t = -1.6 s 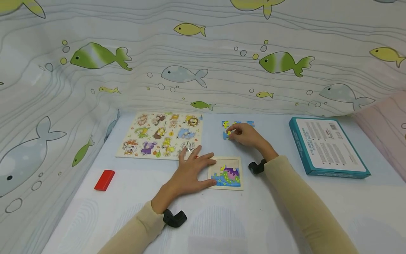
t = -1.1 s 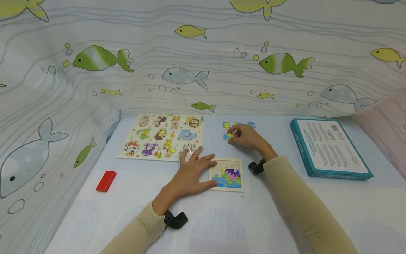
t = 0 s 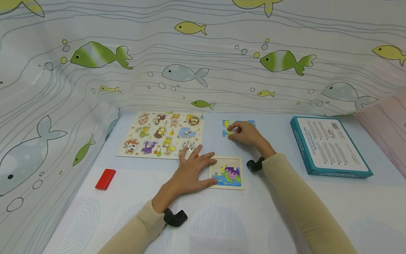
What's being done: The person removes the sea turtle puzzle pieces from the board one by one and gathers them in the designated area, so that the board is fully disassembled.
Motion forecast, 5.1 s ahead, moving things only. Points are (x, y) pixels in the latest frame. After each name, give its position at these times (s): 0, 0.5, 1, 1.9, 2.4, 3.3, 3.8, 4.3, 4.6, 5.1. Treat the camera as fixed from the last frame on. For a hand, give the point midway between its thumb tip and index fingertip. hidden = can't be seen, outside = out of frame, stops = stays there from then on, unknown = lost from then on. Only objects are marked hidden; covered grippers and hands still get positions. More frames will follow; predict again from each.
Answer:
right hand: (225, 134) (225, 135) (227, 152) (228, 164) (225, 170) stops

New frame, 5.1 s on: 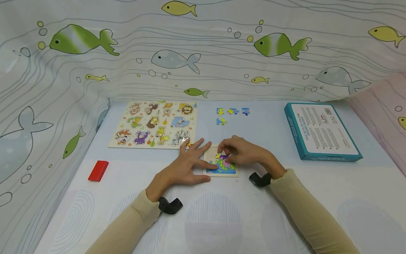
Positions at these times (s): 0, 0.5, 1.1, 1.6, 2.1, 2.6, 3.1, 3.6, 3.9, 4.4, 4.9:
green, yellow and purple jigsaw piece: (221, 159) (221, 158) (223, 149) (231, 139) (235, 133) (234, 127) (234, 125) stops
right hand: (219, 159) (218, 157) (221, 146) (228, 136) (234, 132) (233, 125) (233, 124) (233, 125) (232, 124) (232, 123) (230, 132)

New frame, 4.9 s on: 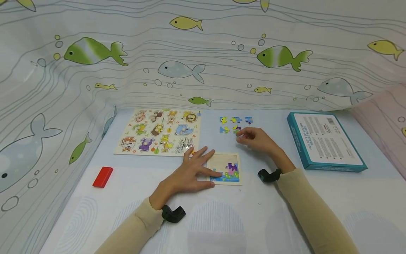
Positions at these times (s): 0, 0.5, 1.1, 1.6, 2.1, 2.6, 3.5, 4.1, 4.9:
purple and pink jigsaw piece: (233, 167) (233, 167) (233, 166) (232, 167) (233, 166) (233, 167) (232, 166) (232, 166) (235, 158)
right hand: (234, 139) (228, 162) (228, 167) (229, 168) (229, 169) (229, 168) (228, 168) (228, 166) (232, 159)

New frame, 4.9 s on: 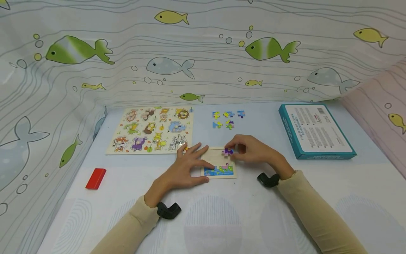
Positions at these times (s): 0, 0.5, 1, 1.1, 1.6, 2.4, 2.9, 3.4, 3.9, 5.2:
purple and pink jigsaw piece: (228, 152) (239, 142) (244, 139) (245, 139) (246, 135) (242, 126) stops
right hand: (225, 154) (237, 144) (242, 142) (243, 141) (245, 136) (242, 127) (241, 125) (241, 125) (240, 125) (213, 161)

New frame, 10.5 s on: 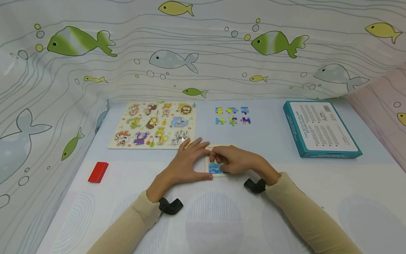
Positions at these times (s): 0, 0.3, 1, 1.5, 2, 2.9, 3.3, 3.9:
blue water-pattern jigsaw piece: (214, 168) (215, 168) (213, 163) (218, 150) (226, 139) (222, 136) (222, 135) (221, 133)
right hand: (213, 165) (212, 165) (211, 163) (216, 149) (223, 138) (220, 138) (219, 136) (219, 134)

